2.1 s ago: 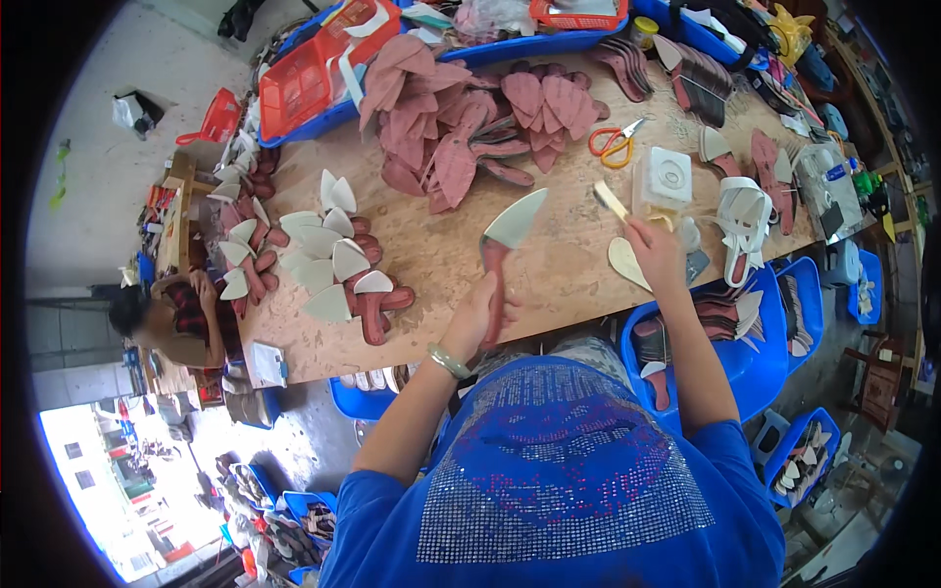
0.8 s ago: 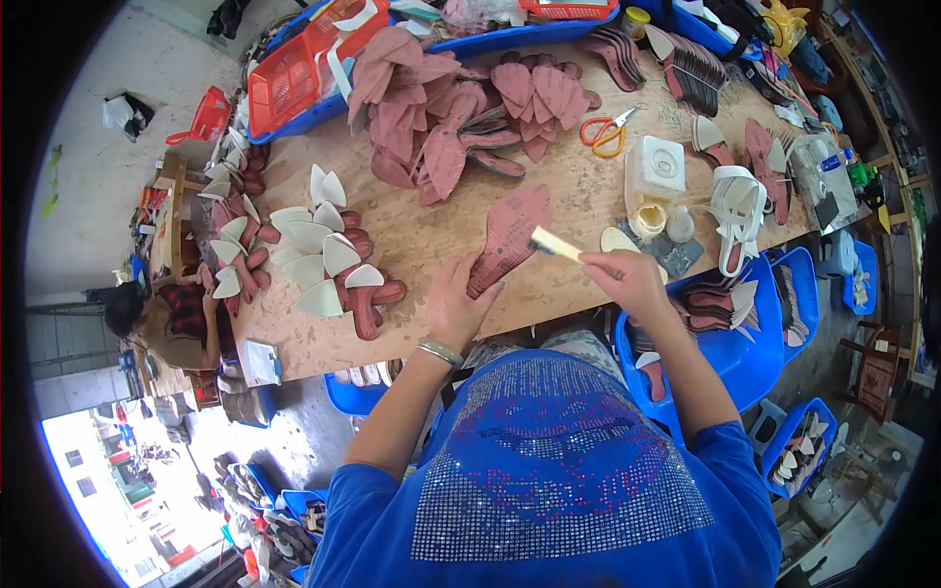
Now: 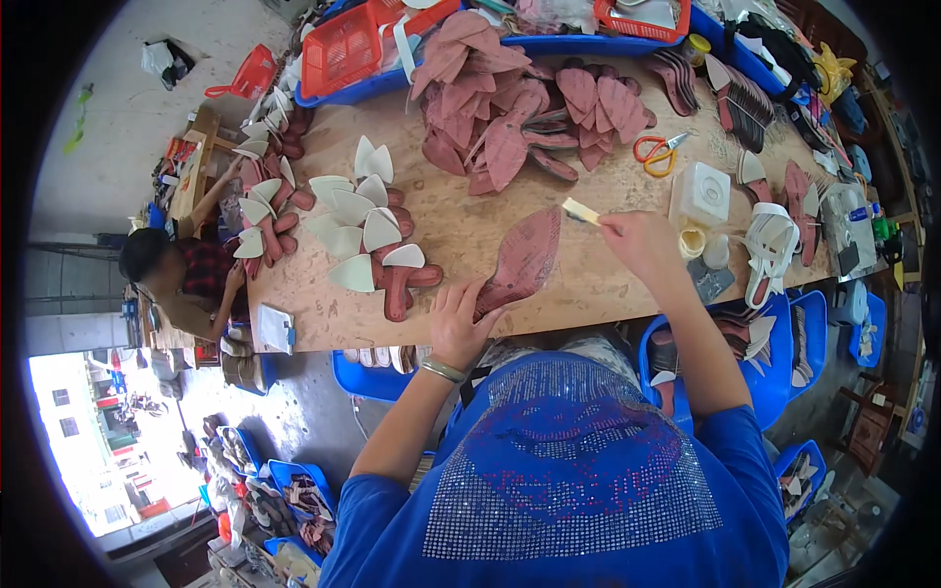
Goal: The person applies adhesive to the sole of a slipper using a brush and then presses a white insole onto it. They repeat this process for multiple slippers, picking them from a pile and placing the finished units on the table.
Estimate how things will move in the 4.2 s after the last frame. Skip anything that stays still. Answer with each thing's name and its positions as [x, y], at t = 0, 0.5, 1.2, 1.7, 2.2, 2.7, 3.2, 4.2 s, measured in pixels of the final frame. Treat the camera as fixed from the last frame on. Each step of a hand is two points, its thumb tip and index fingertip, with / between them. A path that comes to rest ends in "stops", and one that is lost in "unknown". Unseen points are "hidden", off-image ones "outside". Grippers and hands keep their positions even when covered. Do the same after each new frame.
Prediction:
wooden-handled glue brush: [587, 215] [564, 195] [594, 219] [609, 224] [623, 224] [676, 257] [697, 291] [696, 245]
pink insole with white toe pad: [519, 266] [488, 266] [381, 308] [387, 295] stops
pink insole with white toe pad: hidden hidden hidden hidden hidden hidden [566, 82] [586, 235]
left hand: [500, 308]/[481, 281] [490, 313]/[467, 283] [399, 319]/[400, 311] [412, 300]/[413, 299] [438, 307]/[441, 317] [570, 110]/[566, 99] [559, 82]/[548, 76] [563, 234]/[539, 232]
right hand: [602, 225]/[604, 220] [590, 214]/[589, 209] [616, 237]/[617, 228] [630, 244]/[629, 235] [643, 247]/[644, 237] [690, 285]/[689, 276] [701, 319]/[704, 309] [703, 258]/[705, 265]

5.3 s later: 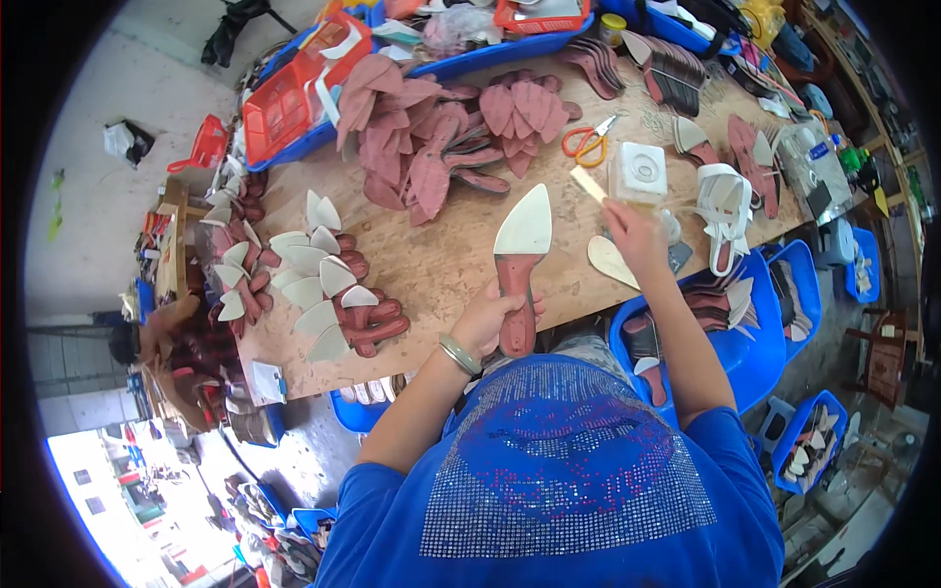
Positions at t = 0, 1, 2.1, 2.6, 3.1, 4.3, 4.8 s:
wooden-handled glue brush: [593, 188] [641, 226] [536, 235] [483, 266] [538, 225] [497, 305] [516, 215]
pink insole with white toe pad: [516, 265] [521, 270] [499, 278] [481, 290] [466, 294] [458, 280] [460, 293]
left hand: [524, 297]/[527, 275] [520, 313]/[497, 279] [495, 316]/[475, 284] [479, 327]/[458, 301] [474, 333]/[448, 308] [471, 316]/[444, 292] [470, 328]/[446, 304]
right hand: [610, 217]/[608, 203] [651, 232]/[652, 234] [566, 265]/[564, 253] [530, 274]/[530, 269] [544, 238]/[547, 235] [537, 315]/[529, 303] [541, 235]/[537, 224]

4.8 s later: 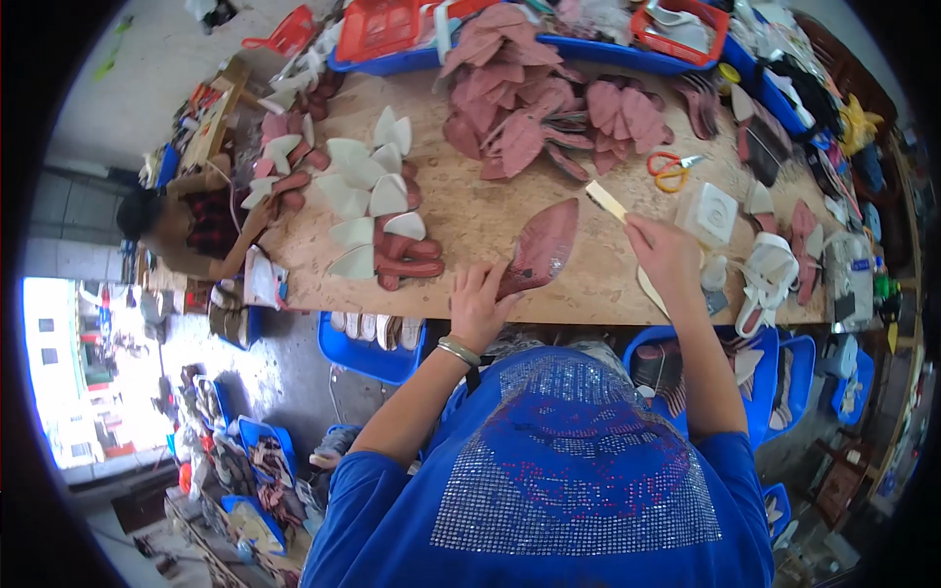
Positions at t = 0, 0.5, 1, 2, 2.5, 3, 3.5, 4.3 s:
wooden-handled glue brush: [610, 204] [613, 220] [623, 231] [617, 232] [622, 231] [652, 238] [702, 312] [705, 320]
pink insole with white toe pad: [535, 254] [448, 276] [405, 279] [408, 264] [406, 264] [398, 256] stops
left hand: [519, 294]/[506, 262] [442, 297]/[430, 280] [400, 290]/[400, 284] [403, 277]/[402, 273] [401, 279]/[397, 280] [535, 221]/[528, 209] [638, 118]/[619, 110] [604, 105]/[577, 98]
right hand: [626, 232]/[626, 220] [636, 244]/[637, 233] [644, 256]/[645, 247] [637, 256]/[638, 247] [641, 255]/[642, 246] [666, 266]/[669, 259] [701, 343]/[708, 335] [704, 350]/[712, 341]

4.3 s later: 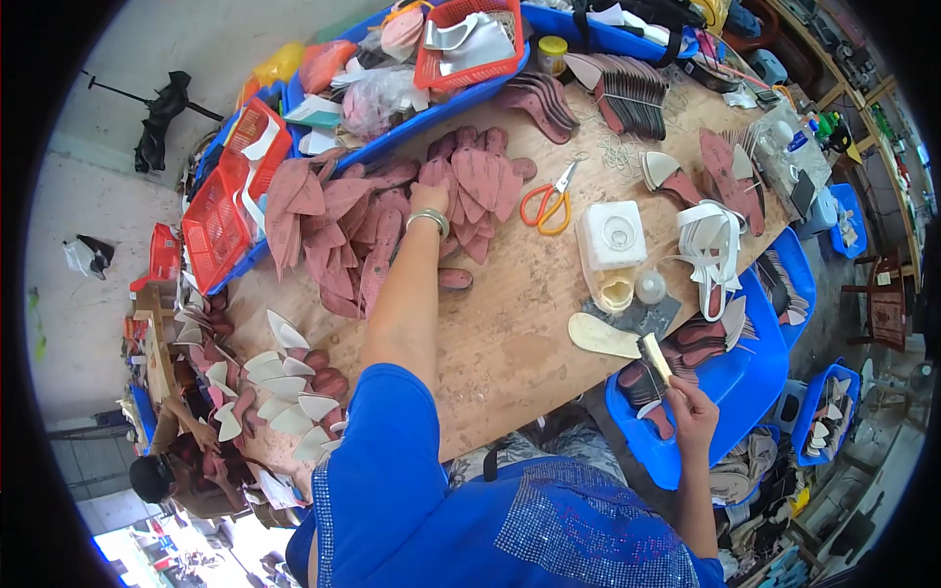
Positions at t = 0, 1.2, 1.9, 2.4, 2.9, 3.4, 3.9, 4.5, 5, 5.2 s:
wooden-handled glue brush: [659, 360] [648, 354] [579, 289] [534, 286] [548, 295] [600, 286] [620, 288] [608, 292] [637, 310] [627, 297]
bunch of pink insoles: [476, 188] [518, 265] [505, 362] [497, 356] [482, 391] stops
pink insole with white toe pad: hidden hidden hidden [485, 301] [465, 343] [525, 385] [537, 363] [536, 365] [504, 383] [513, 377]
left hand: [447, 180]/[420, 187] [491, 262]/[508, 254] [508, 309]/[474, 293] [500, 305]/[468, 286] [484, 351]/[436, 318] [529, 416]/[513, 395] [524, 387]/[537, 363] [532, 398]/[554, 381] [495, 407]/[522, 394] [510, 400]/[531, 382]
right hand: [671, 392]/[675, 378] [662, 389]/[668, 373] [572, 325]/[571, 323] [530, 315]/[534, 312] [542, 326]/[536, 323] [579, 319]/[570, 307] [586, 324]/[589, 298] [564, 330]/[580, 301] [653, 335]/[654, 320] [639, 318]/[640, 311]

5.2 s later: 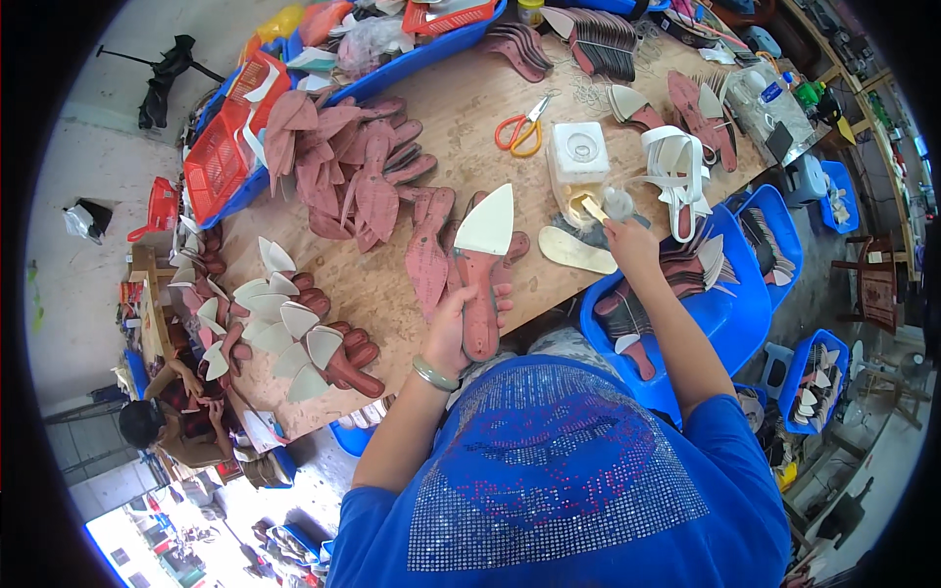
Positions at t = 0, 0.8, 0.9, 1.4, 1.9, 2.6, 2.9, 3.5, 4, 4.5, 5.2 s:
wooden-handled glue brush: [595, 212] [559, 229] [517, 245] [502, 192] [527, 261] [545, 218] [548, 208] [532, 221] [500, 238] [531, 192] [478, 203]
pink insole with white toe pad: [478, 266] [479, 263] [481, 264] [451, 287] [440, 281] [462, 297] [473, 302] [465, 292] [464, 291] [449, 291] [348, 374]
left hand: [473, 286]/[496, 275] [476, 275]/[503, 272] [477, 276]/[503, 274] [452, 295]/[481, 293] [458, 318]/[416, 282] [464, 342]/[437, 307] [468, 349]/[443, 310] [460, 336]/[440, 306] [457, 340]/[436, 310] [458, 338]/[432, 306] [385, 378]/[370, 368]
right hand: [607, 232]/[609, 226] [582, 256]/[580, 245] [553, 271]/[549, 259] [533, 226]/[528, 212] [568, 281]/[563, 270] [583, 245]/[577, 232] [585, 233]/[580, 221] [566, 246]/[565, 238] [543, 267]/[539, 256] [563, 215]/[561, 206] [518, 220]/[513, 205]

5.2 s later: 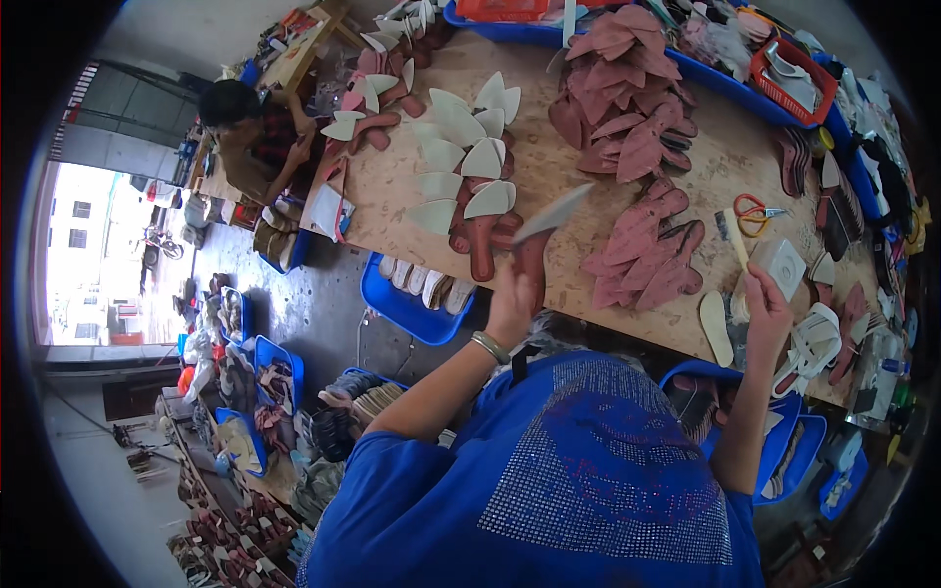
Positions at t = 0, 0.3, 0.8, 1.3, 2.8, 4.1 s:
wooden-handled glue brush: [737, 240] [710, 238] [725, 260] [758, 285] [704, 293] [753, 319]
pink insole with white toe pad: [532, 247] [474, 257] [470, 243] stops
left hand: [531, 276]/[520, 256] [487, 272]/[486, 263] [483, 254]/[484, 257] [558, 248]/[555, 247] [650, 269]/[659, 256] [662, 285]/[663, 300]
right hand: [751, 279]/[752, 266] [724, 278]/[726, 265] [734, 300]/[739, 287] [759, 325]/[763, 313] [676, 299]/[681, 302] [748, 339]/[752, 334]

